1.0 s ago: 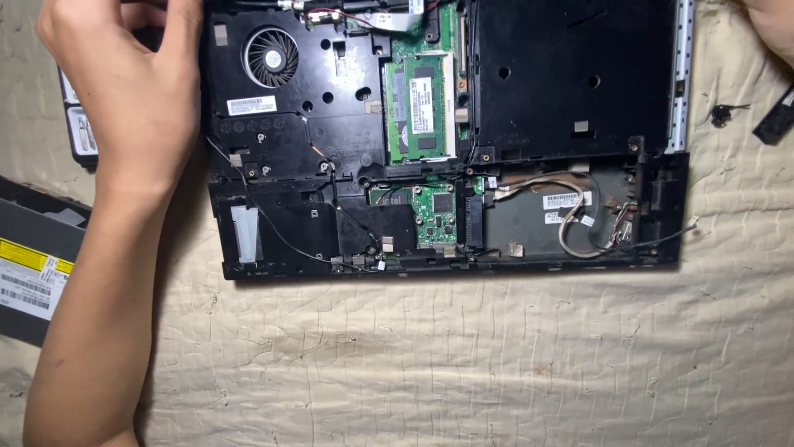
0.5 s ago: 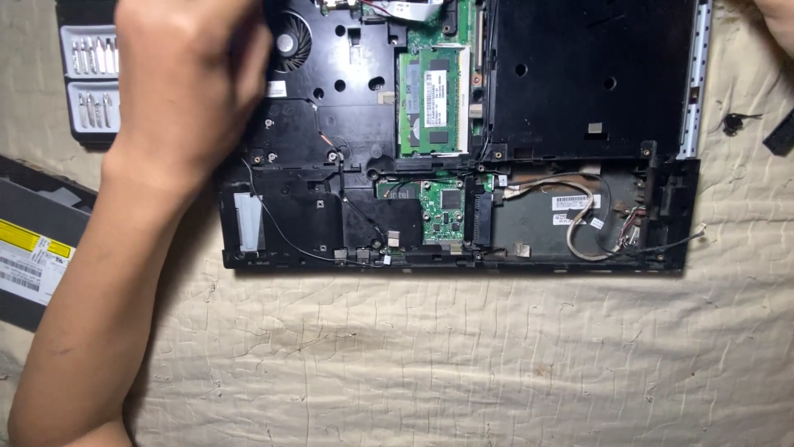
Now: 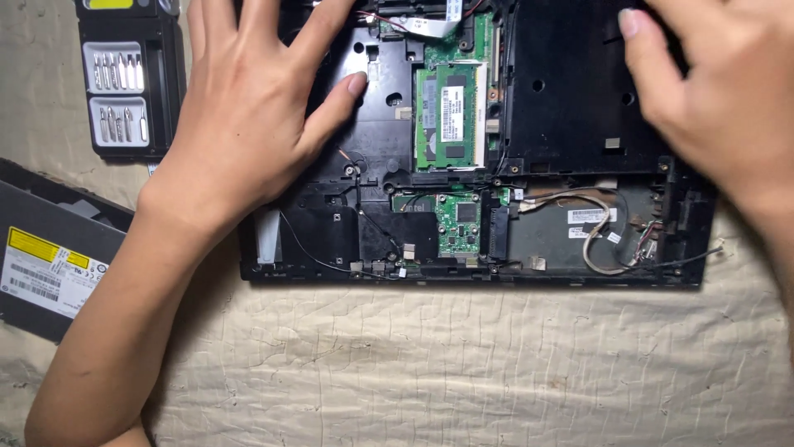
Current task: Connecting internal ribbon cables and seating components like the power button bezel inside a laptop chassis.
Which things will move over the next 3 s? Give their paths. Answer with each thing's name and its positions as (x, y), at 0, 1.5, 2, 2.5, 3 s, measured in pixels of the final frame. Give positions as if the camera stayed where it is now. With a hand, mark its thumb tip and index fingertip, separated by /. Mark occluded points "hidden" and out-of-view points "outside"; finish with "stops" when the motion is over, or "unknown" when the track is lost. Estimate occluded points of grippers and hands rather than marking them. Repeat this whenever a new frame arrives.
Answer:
white-handled screwdriver: hidden hidden hidden (585, 37) (565, 52)
left hand: (358, 72)/outside (403, 67)/outside (428, 79)/outside (398, 74)/outside (407, 85)/outside

